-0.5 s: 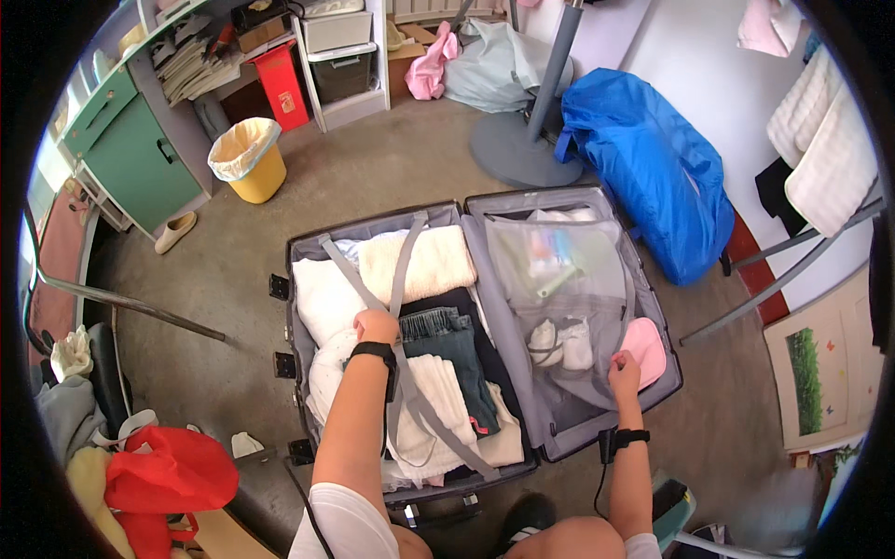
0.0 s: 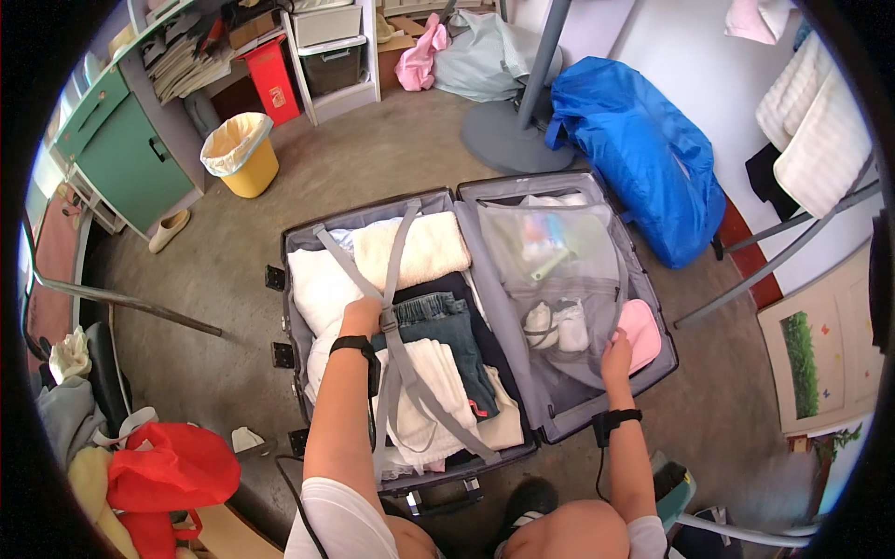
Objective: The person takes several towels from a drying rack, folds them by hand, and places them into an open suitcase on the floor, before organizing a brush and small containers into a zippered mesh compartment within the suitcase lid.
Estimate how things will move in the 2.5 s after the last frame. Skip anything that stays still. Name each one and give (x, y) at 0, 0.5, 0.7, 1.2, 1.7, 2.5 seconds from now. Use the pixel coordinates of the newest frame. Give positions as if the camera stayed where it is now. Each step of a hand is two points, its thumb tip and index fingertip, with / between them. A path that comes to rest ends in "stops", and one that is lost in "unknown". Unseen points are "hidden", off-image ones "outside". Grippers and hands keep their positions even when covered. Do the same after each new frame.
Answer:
left hand: (375, 329)/(371, 319) (373, 324)/(369, 317) (374, 324)/(368, 317) (361, 305)/(350, 306) (488, 330)/(485, 327) (527, 436)/(530, 418)
right hand: (607, 344)/(616, 329) (613, 362)/(625, 354) (615, 363)/(621, 364) (685, 316)/(686, 319) (624, 370)/(632, 356) (574, 404)/(582, 403)

